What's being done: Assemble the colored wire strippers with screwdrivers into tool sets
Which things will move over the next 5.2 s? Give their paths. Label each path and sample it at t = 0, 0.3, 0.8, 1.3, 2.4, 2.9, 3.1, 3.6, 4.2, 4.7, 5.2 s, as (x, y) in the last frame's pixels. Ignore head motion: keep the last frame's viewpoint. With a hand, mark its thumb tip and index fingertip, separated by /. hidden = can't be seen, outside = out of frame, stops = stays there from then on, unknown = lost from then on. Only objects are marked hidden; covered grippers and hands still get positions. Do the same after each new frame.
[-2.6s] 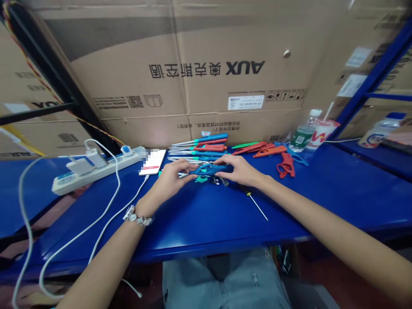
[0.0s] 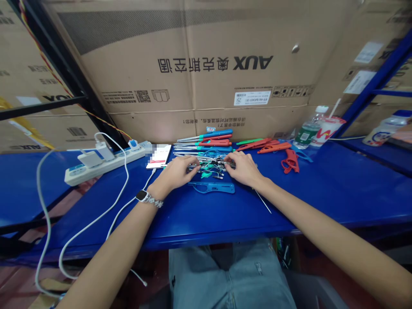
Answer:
metal tube with teal collar and wires: hidden hidden hidden hidden (194, 161) (195, 173) (194, 174) (183, 185) (158, 186) (161, 186) (164, 185)
small clear cartridge: hidden hidden hidden hidden (227, 164) (226, 179) (228, 180) (226, 185) (226, 184) (228, 183) (230, 181)
left hand: (199, 167)/(199, 168) (195, 162)/(197, 162) (199, 157)/(200, 158) (203, 155)/(202, 155) (202, 161)/(196, 164) (199, 176)/(192, 184) (198, 177)/(190, 184) (190, 184)/(187, 190) (210, 184)/(209, 180) (215, 184)/(215, 186) (209, 185)/(210, 182)
right hand: (227, 165)/(225, 164) (226, 163)/(224, 164) (224, 163)/(220, 159) (221, 163)/(220, 159) (221, 163)/(222, 161) (221, 183)/(216, 178) (223, 185)/(218, 178) (220, 187)/(216, 185) (219, 186)/(216, 184) (220, 186)/(216, 182) (223, 183)/(224, 183)

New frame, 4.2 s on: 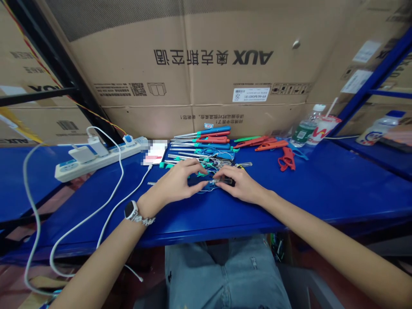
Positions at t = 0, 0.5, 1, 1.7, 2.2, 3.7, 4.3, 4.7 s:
left hand: (207, 181)/(206, 176) (211, 181)/(212, 183) (206, 182)/(207, 179) (211, 183)/(212, 184) (208, 186)/(212, 187) (205, 192)/(210, 180) (211, 174)/(212, 173) (206, 164)/(209, 166)
right hand: (216, 183)/(213, 181) (217, 182)/(213, 179) (220, 180)/(221, 179) (219, 184)/(217, 187) (219, 185)/(213, 185) (221, 186)/(211, 184) (232, 175)/(231, 174) (230, 176)/(231, 177)

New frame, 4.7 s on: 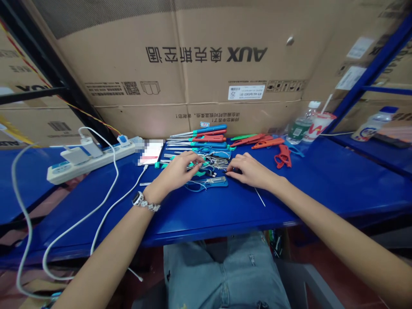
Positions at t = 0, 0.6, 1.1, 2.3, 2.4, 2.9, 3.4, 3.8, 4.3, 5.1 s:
blue plastic handle shell: (209, 183) (205, 185) (205, 187) (206, 185) (205, 185) (205, 188) (206, 188) (206, 190) (204, 191) (200, 185)
left hand: (202, 163)/(205, 165) (201, 185)/(202, 183) (203, 181)/(203, 184) (201, 186)/(201, 185) (202, 184)/(203, 186) (202, 183)/(202, 185) (205, 181)/(204, 185) (206, 184)/(207, 187) (194, 196)/(198, 181) (199, 192)/(192, 181)
right hand: (227, 174)/(228, 175) (219, 177)/(219, 178) (215, 181)/(216, 181) (218, 176)/(215, 176) (216, 177)/(214, 177) (213, 179)/(212, 180) (213, 179)/(213, 180) (213, 179)/(213, 180) (215, 176)/(215, 177) (209, 180)/(208, 179)

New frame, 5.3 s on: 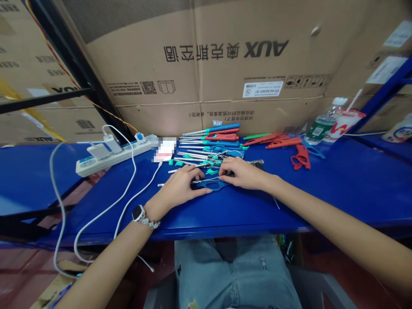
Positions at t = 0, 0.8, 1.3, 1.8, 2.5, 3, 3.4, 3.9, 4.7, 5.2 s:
blue plastic handle shell: (212, 184) (212, 182) (214, 183) (212, 182) (216, 177) (216, 178) (219, 180) (226, 183) stops
small clear cartridge: hidden hidden hidden hidden (227, 175) (230, 173) (232, 174) (231, 181) (233, 181) (236, 182)
left hand: (210, 191)/(203, 181) (200, 184)/(204, 177) (203, 179)/(206, 182) (203, 179)/(206, 181) (202, 162)/(204, 166) (208, 163)/(207, 165) (224, 172)/(219, 178) (223, 179)/(218, 179) (212, 173)/(213, 173) (212, 173)/(213, 172)
right hand: (219, 177)/(221, 180) (219, 178)/(220, 182) (218, 180)/(217, 178) (216, 176)/(220, 181) (225, 180)/(220, 156) (223, 176)/(224, 174) (226, 175)/(229, 175) (235, 172)/(235, 172) (237, 176)/(233, 174) (242, 176)/(236, 176)

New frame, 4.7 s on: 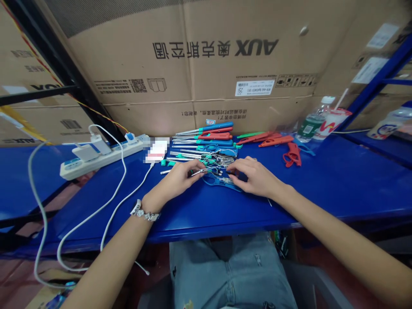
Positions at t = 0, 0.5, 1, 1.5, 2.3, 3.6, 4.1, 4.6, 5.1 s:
left hand: (206, 173)/(206, 173) (205, 173)/(207, 172) (208, 176)/(210, 174) (209, 173)/(210, 177) (218, 188)/(217, 177) (217, 184)/(218, 180) (215, 180)/(216, 183) (217, 179)/(217, 181) (224, 184)/(223, 177)
right hand: (231, 175)/(226, 173) (235, 175)/(229, 175) (229, 178)/(224, 178) (224, 184)/(222, 173) (225, 180)/(225, 181) (231, 173)/(226, 169) (226, 189)/(231, 185) (234, 182)/(234, 186) (237, 180)/(237, 185)

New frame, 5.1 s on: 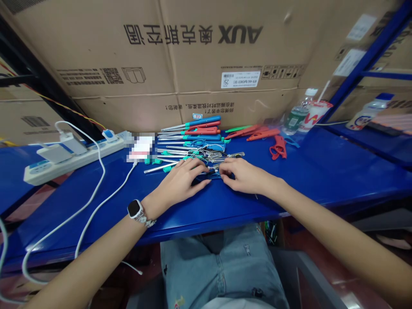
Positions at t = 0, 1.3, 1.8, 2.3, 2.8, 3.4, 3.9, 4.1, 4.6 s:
left hand: (211, 181)/(210, 173) (209, 178)/(214, 176) (207, 179)/(209, 182) (207, 183)/(213, 178) (208, 183)/(204, 182) (210, 182)/(210, 183) stops
right hand: (224, 175)/(224, 180) (218, 181)/(213, 177) (217, 183)/(213, 176) (219, 188)/(210, 177) (219, 187)/(210, 177) (220, 168)/(216, 168) (220, 170)/(216, 168) (219, 171)/(216, 171) (218, 170)/(217, 173)

